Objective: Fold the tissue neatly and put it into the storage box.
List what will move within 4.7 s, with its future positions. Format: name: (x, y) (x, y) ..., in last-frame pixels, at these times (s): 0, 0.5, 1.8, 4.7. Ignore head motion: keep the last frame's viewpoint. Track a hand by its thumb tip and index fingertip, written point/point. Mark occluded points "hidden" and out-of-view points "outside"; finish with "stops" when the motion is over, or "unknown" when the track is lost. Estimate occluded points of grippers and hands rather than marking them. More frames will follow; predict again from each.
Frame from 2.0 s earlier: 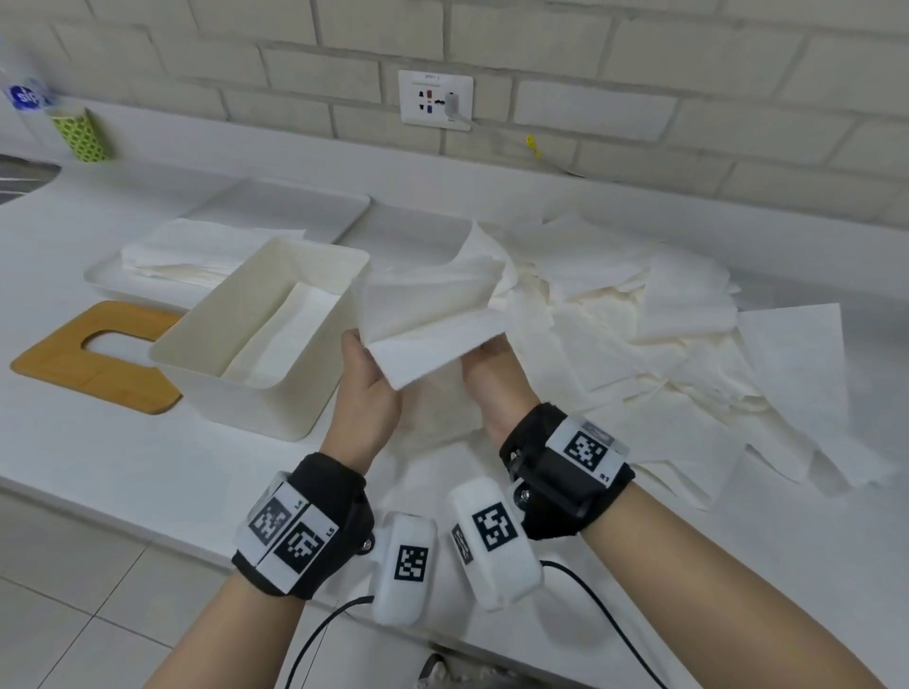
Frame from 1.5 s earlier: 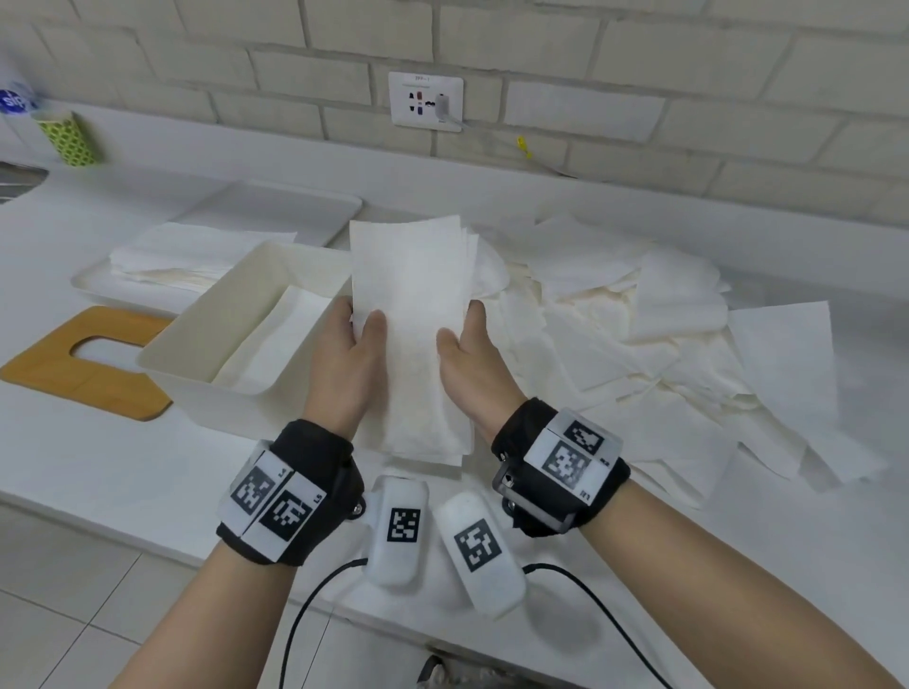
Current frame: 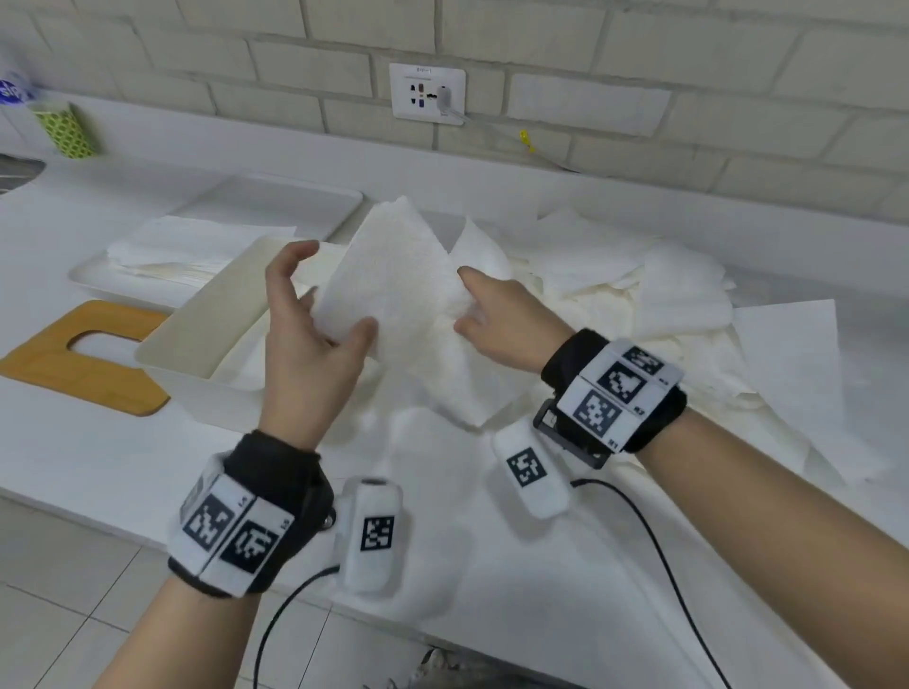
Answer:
white tissue stack: (408, 310) (395, 387) (398, 380) (298, 353)
left hand: (375, 317)/(321, 250) (370, 400)/(353, 363) (377, 376)/(366, 365) (230, 416)/(262, 396)
right hand: (457, 315)/(456, 303) (473, 351)/(446, 345) (456, 363)/(435, 349) (348, 322)/(354, 323)

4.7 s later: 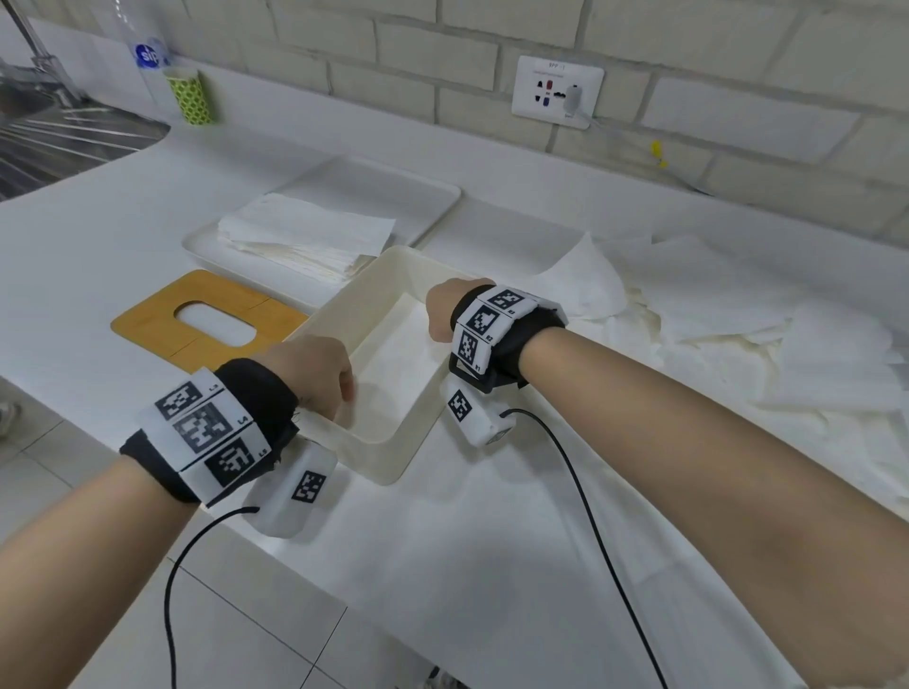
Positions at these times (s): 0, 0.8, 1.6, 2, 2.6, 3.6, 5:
white tissue stack: (393, 362) (420, 370) stops
white tissue: hidden hidden (611, 487) (672, 414) (648, 422) (580, 391) (718, 417)
white tissue: hidden hidden hidden hidden hidden (688, 415) outside
left hand: (320, 417)/(350, 398) (454, 341)/(452, 348) (609, 542)/(628, 478) (665, 404)/(656, 415) (642, 401)/(640, 407) (565, 362)/(579, 361) (705, 280)/(798, 316)
right hand: (439, 330)/(447, 333) (481, 298)/(471, 303) (641, 502)/(615, 493) (696, 421)/(716, 341) (697, 340)/(691, 351) (740, 397)/(691, 372) outside

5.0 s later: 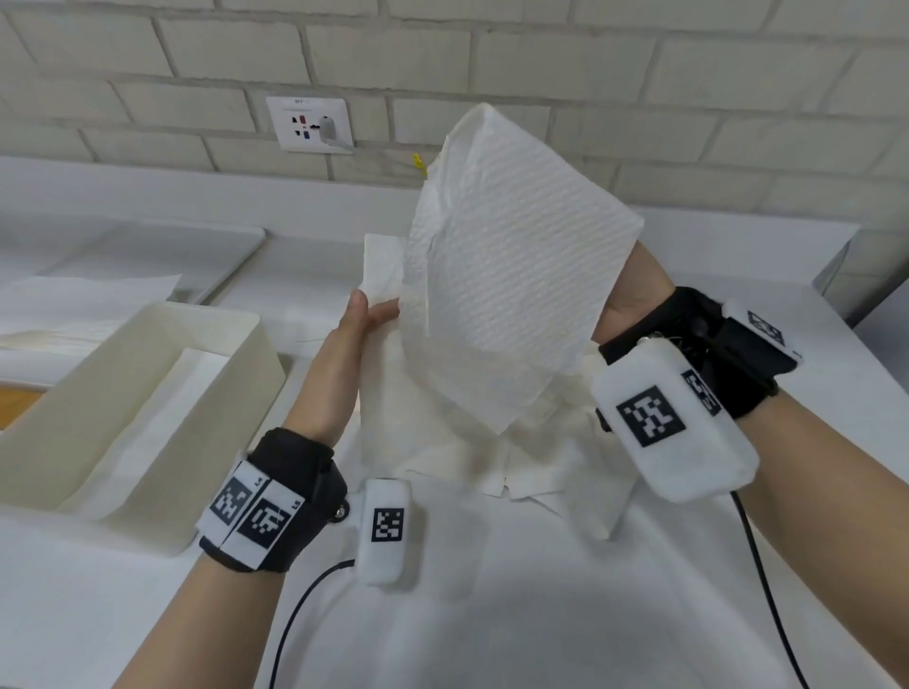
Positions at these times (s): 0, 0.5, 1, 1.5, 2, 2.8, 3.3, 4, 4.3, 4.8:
white tissue: (405, 391) (439, 416) (383, 347) (408, 420) (422, 450) (404, 442) (393, 405) (414, 416) (423, 422) (439, 431)
white tissue: (511, 263) (481, 286) (480, 291) (469, 334) (463, 321) (484, 324) (501, 339) (448, 402) (458, 409) (444, 431)
left hand: (364, 273)/(428, 287) (437, 340)/(427, 371) (322, 310)/(332, 273) (372, 325)/(405, 323) (409, 330)/(438, 342) (406, 381)/(394, 388) (385, 370)/(409, 348) (420, 370)/(443, 340) (450, 377)/(452, 348) (419, 380)/(442, 377)
right hand: (558, 232)/(557, 228) (504, 243)/(496, 241) (497, 251)/(493, 255) (468, 280)/(467, 290) (481, 238)/(483, 227) (509, 276)/(502, 268) (489, 276)/(481, 268) (452, 299)/(454, 292) (436, 297)/(422, 273) (444, 346)/(454, 344)

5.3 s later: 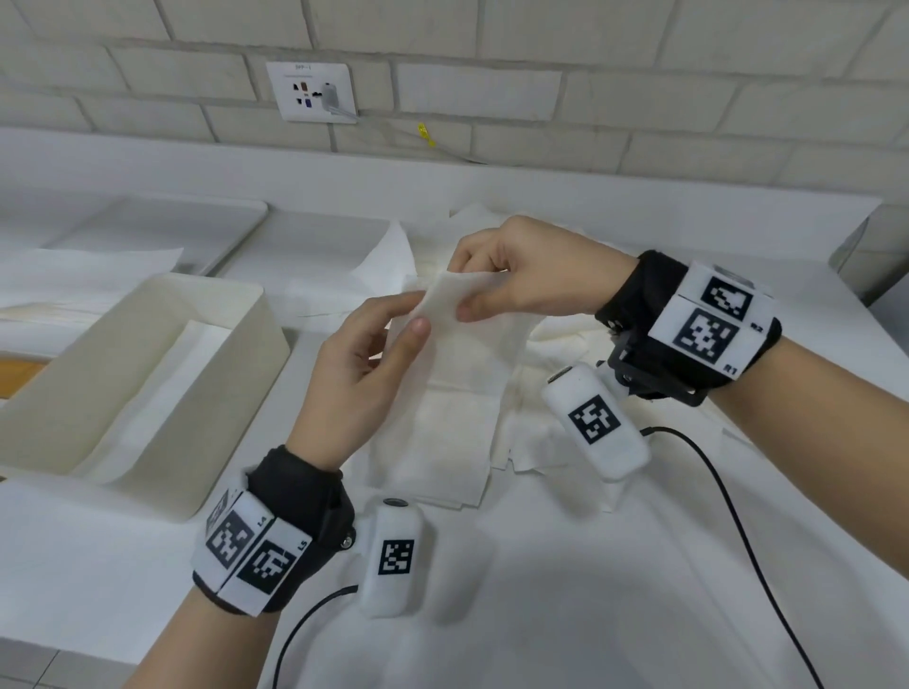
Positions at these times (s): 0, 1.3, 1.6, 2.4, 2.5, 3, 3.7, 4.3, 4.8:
white tissue: (447, 391) (377, 367) (363, 360) (285, 298) (336, 316) (329, 270) (355, 269) (429, 378) (399, 360)
white tissue: (447, 391) (377, 367) (363, 360) (285, 298) (336, 316) hidden hidden hidden hidden
white tissue: hidden (494, 409) (452, 414) (478, 303) (472, 306) (416, 312) (428, 326) (436, 341) (399, 360)
left hand: (428, 316)/(441, 299) (338, 342)/(318, 311) (339, 340)/(338, 300) (300, 333)/(297, 284) (322, 300)/(334, 282) (357, 295)/(378, 301) (430, 306)/(426, 286) (438, 354)/(435, 339) (387, 337)/(376, 298)
right hand: (454, 312)/(456, 309) (480, 470)/(481, 415) (452, 401)/(444, 387) (478, 271)/(488, 274) (473, 274)/(479, 273) (448, 296)/(436, 271) (439, 250)/(430, 254) (411, 267)/(419, 262) (400, 236)/(438, 181)

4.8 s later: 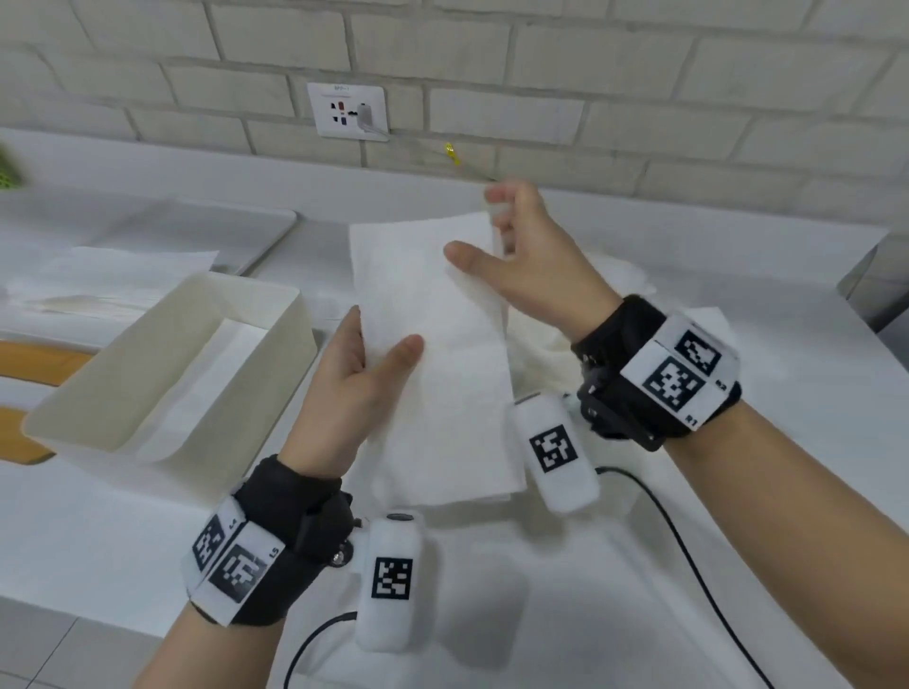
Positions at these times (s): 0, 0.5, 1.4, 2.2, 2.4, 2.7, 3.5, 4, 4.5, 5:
white tissue: (433, 358) (372, 380) (353, 356) (338, 352) (331, 331) (344, 344) (354, 415) (351, 414) (357, 387) (338, 364)
white tissue: (433, 358) (372, 380) (353, 356) (338, 352) (331, 331) (344, 344) (354, 415) (351, 414) (357, 387) (338, 364)
left hand: (425, 335)/(413, 300) (378, 421)/(339, 354) (336, 381)/(310, 333) (313, 374)/(296, 357) (307, 367)/(296, 352) (328, 386)/(308, 364) (330, 424)/(314, 395) (329, 421)/(336, 390) (348, 392)/(317, 380) (328, 451)/(321, 325)
right hand: (442, 243)/(476, 196) (395, 373)/(410, 325) (363, 372)/(380, 348) (359, 370)/(372, 350) (359, 363)/(364, 352) (358, 391)/(377, 350) (423, 398)/(402, 386) (419, 381)/(396, 374) (398, 369)/(389, 365) (372, 288)/(374, 240)

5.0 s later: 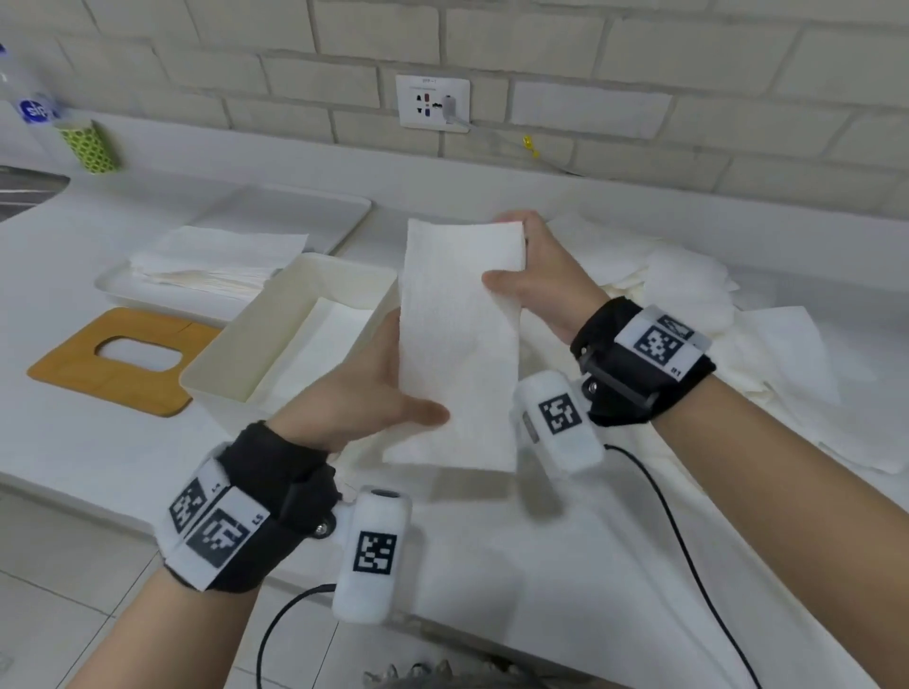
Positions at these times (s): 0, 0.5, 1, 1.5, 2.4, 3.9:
white tissue: (459, 341) (313, 274) (322, 351) stops
white tissue: (459, 341) (313, 274) (322, 351) stops
white tissue: hidden hidden hidden hidden (499, 382) (523, 345)
left hand: (456, 417)/(437, 305) (251, 332)/(269, 295) (251, 388)/(281, 368) (281, 392)/(264, 408) (509, 403)/(506, 361) (507, 336)/(529, 349)
right hand: (483, 273)/(488, 228) (373, 185)/(349, 187) (359, 284)/(353, 294) (341, 293)/(339, 292) (524, 389)/(536, 392) (574, 304)/(578, 297)

